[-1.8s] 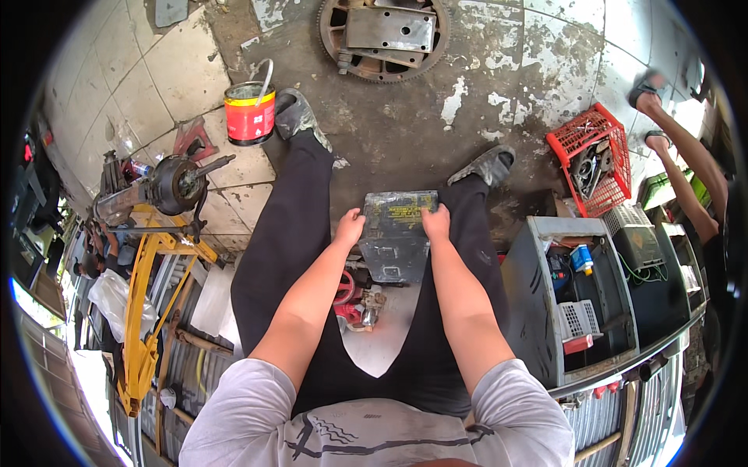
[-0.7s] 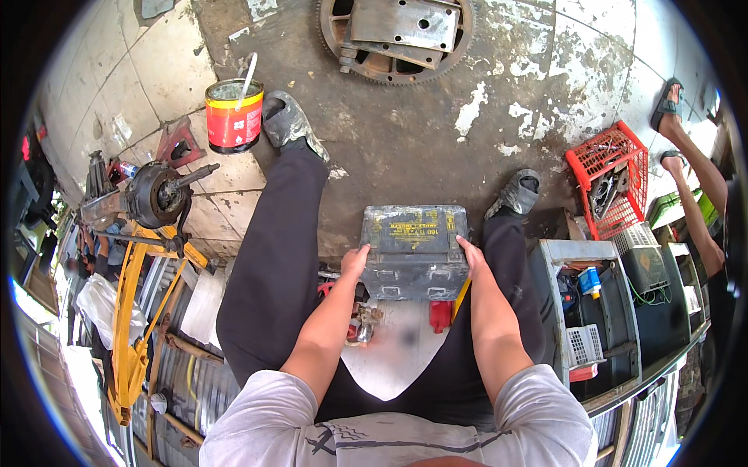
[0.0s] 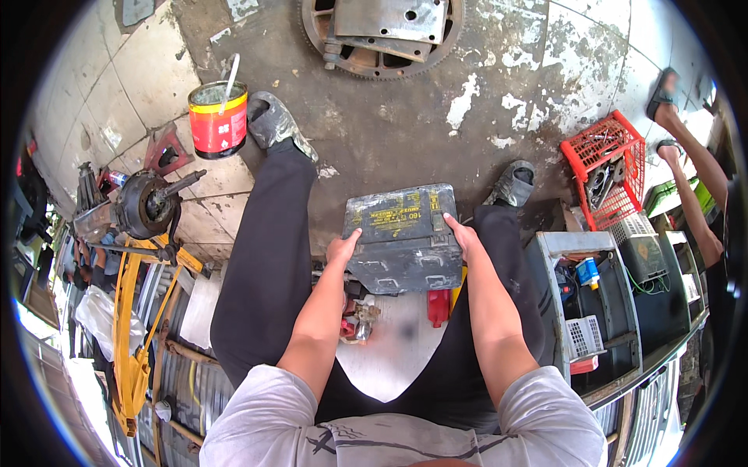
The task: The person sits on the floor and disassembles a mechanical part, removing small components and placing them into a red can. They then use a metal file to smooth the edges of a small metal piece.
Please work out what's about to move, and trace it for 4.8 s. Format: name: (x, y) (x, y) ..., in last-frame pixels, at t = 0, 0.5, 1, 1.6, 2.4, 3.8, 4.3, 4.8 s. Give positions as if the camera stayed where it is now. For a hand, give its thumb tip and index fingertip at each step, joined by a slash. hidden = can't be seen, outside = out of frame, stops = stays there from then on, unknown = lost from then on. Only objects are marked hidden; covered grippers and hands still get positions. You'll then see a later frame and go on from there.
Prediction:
dark metal ammo box with yellow lettering: (403, 237) (399, 226) (398, 228) (392, 228) (390, 228) (375, 221) stops
left hand: (360, 230)/(346, 241) (342, 218)/(340, 230) (334, 243)/(339, 246) (317, 219)/(324, 227) (388, 237)/(377, 197) (250, 177)/(230, 128) (258, 209)/(230, 158) (313, 215)/(301, 145)
right hand: (446, 216)/(448, 229) (447, 203)/(449, 218) (468, 227)/(457, 227) (456, 232)/(443, 230) (449, 206)/(450, 214) (492, 222)/(507, 162) (480, 237)/(493, 180) (459, 138)/(465, 78)

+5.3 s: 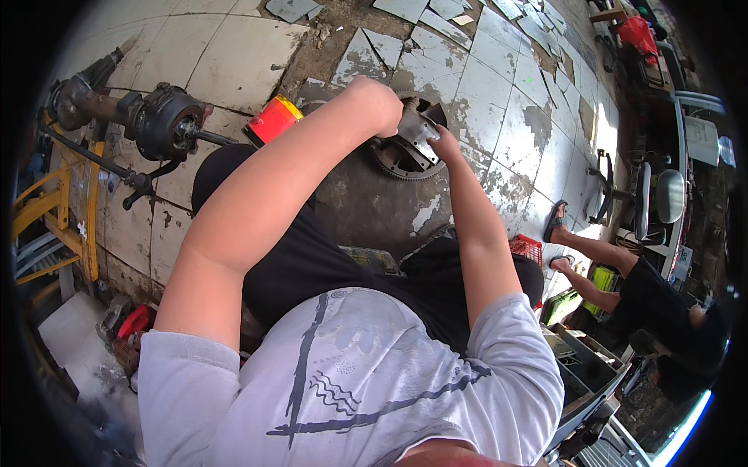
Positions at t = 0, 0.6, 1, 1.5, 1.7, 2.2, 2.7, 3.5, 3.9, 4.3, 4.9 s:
steel hinge plate with long pin: (415, 128) (416, 130) (408, 133) (445, 146) (441, 148) (431, 137) (429, 122) (428, 125) (429, 127) (429, 127) (434, 118)
small metal nut: hidden hidden hidden (442, 90) (458, 87) (457, 108) (455, 130) (457, 133) (457, 134) (457, 136) (477, 127)
round metal bushing: hidden hidden hidden (435, 98) (448, 94) (451, 134) (448, 125) (447, 129) (447, 131) (447, 130) (448, 119)
left hand: (389, 132)/(381, 114) (380, 131)/(376, 120) (355, 129)/(358, 123) (401, 124)/(375, 100) (438, 129)/(421, 114) (425, 150)/(414, 133) (429, 135)/(424, 117) (425, 135)/(422, 118) (428, 136)/(423, 119) (426, 137)/(422, 119) (426, 130)/(421, 112)
right hand: (425, 136)/(435, 123) (429, 135)/(437, 130) (427, 139)/(432, 133) (458, 138)/(454, 129) (464, 154)/(459, 140) (454, 153)/(455, 122) (458, 127)/(454, 125) (455, 135)/(456, 124) (454, 141)/(455, 130) (453, 138)/(452, 134) (469, 135)/(475, 120)

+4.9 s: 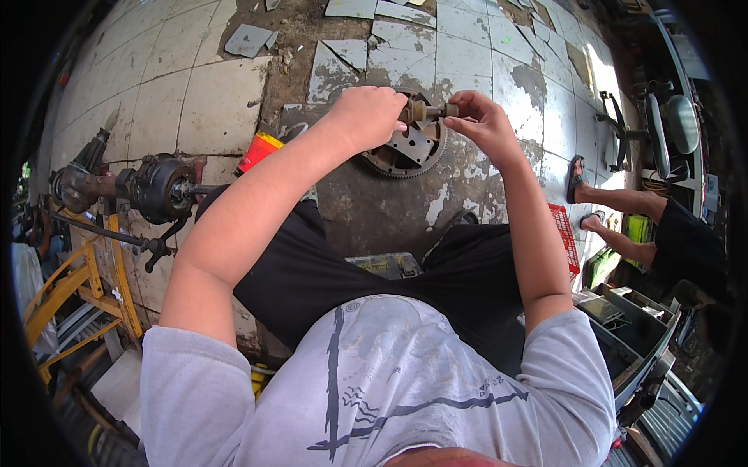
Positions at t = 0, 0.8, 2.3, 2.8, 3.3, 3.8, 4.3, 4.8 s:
steel hinge plate with long pin: (409, 112) (402, 110) (389, 123) (370, 134) (364, 126) (383, 121) (387, 135) (382, 131)
small metal nut: (451, 111) (439, 138) (369, 185) stops
round metal bushing: (420, 111) (410, 110) (396, 122) (377, 132) (370, 124) (395, 118) (402, 129) (398, 127)
left hand: (400, 129)/(389, 112) (391, 123)/(380, 105) (372, 138)/(364, 126) (357, 150)/(348, 135) (356, 142)/(342, 125) (379, 135)/(363, 118) (392, 155)/(377, 134) (388, 151)/(375, 127)
right hand: (445, 121)/(449, 103) (433, 149)/(435, 132) (414, 168)/(407, 173) (412, 162)/(408, 169) (422, 134)/(420, 135) (406, 118)/(406, 100) (409, 147)/(413, 115) (399, 146)/(401, 109)

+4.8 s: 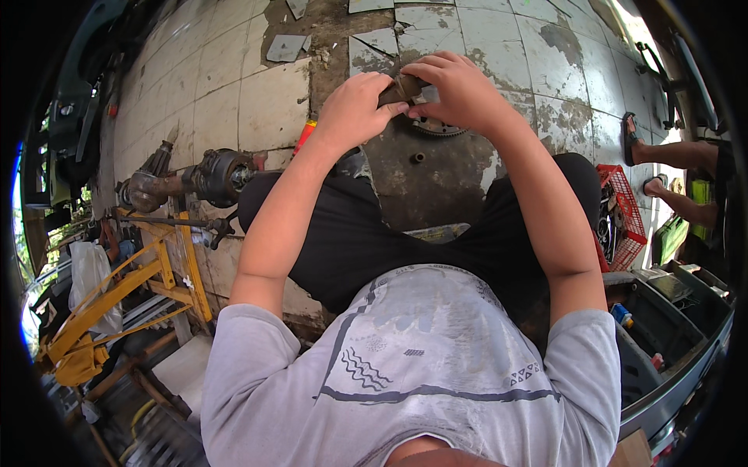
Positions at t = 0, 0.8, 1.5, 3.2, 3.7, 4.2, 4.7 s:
red can with yellow rim and handle: (306, 135) (306, 135) (327, 149) (375, 134) (382, 141) (386, 140) (385, 147)
steel hinge plate with long pin: (396, 91) (394, 104) (432, 108) (446, 101) (440, 101) (426, 107) (402, 126)
round metal bushing: (410, 85) hidden hidden hidden hidden hidden (416, 122)
left hand: (405, 107)/(391, 90) (399, 121)/(393, 93) (316, 167)/(308, 167) (393, 144)/(387, 139) (409, 156)/(406, 150) (387, 127)/(376, 107) (406, 146)/(390, 122)
right hand: (415, 102)/(408, 69) (422, 111)/(412, 91) (454, 115)/(452, 101) (474, 108)/(473, 99) (468, 111)/(467, 101) (451, 113)/(446, 98) (403, 137)/(407, 110)

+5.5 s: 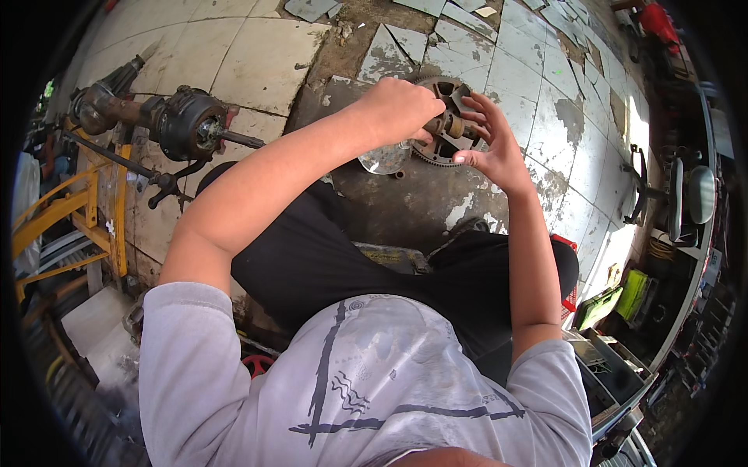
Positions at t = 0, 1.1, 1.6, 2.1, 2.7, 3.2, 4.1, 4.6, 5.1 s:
steel hinge plate with long pin: (437, 124) (448, 122) (422, 130) (421, 124) (391, 131) (400, 123) (374, 109) (381, 94) (368, 99)
small metal nut: (400, 175) (400, 175) (400, 175) (400, 175) (400, 175) (400, 175) (400, 175) (400, 175) (416, 176)
round metal bushing: (456, 127) (525, 162) (474, 148) (452, 145) (422, 157) (426, 156) (442, 145) (376, 132) (381, 138)
left hand: (426, 138)/(424, 114) (437, 145)/(433, 109) (412, 152)/(403, 123) (405, 131)/(401, 113) (369, 141)/(372, 119) (369, 121)/(377, 107) (341, 110)/(349, 91) (344, 105)/(357, 85) (334, 121)/(347, 95)
right hand: (462, 127)/(461, 113) (489, 156)/(502, 129) (458, 143)/(458, 122) (461, 145)/(468, 122) (450, 138)/(438, 145) (448, 147)/(449, 142) (448, 148)/(450, 135) (385, 137)/(384, 121) (412, 179)/(418, 174)

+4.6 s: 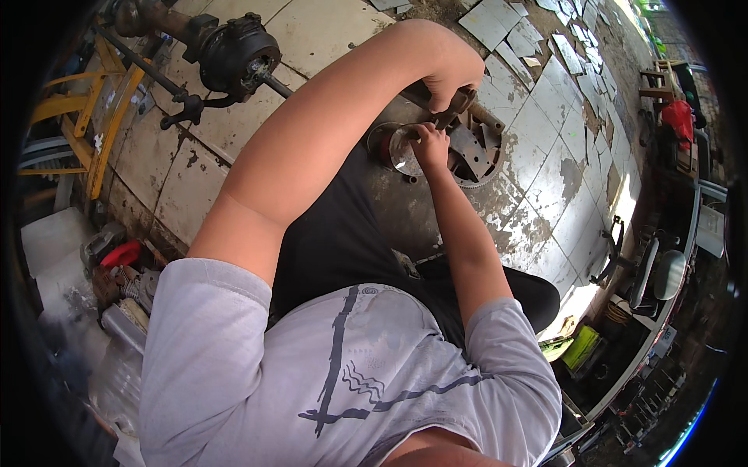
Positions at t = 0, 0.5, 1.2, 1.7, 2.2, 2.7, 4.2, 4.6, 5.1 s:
steel hinge plate with long pin: (459, 104) (455, 105) (455, 103) (444, 108) (461, 111) (460, 107) (473, 113) (465, 108) (481, 117)
steel hinge bracket with holes: (470, 149) (470, 149) (470, 149) (470, 149) (464, 143) (482, 181) (440, 205) (454, 207) (454, 207)
small metal nut: (411, 180) (420, 184) (443, 149) (415, 132) stops
left hand: (424, 99)/(439, 87) (419, 110)/(432, 93) (420, 103)/(435, 90) (413, 99)/(427, 86) (426, 103)/(446, 95) (422, 95)/(440, 86) (449, 112)/(459, 106) (443, 107)/(453, 102) (462, 118)/(473, 98)
right hand: (412, 140)/(416, 125) (416, 187)/(423, 183) (438, 152)/(448, 147) (454, 162)/(466, 157) (460, 162)/(467, 157) (476, 190)/(481, 181) (439, 191)/(444, 184) (479, 156)/(480, 144) (470, 150)/(483, 117)

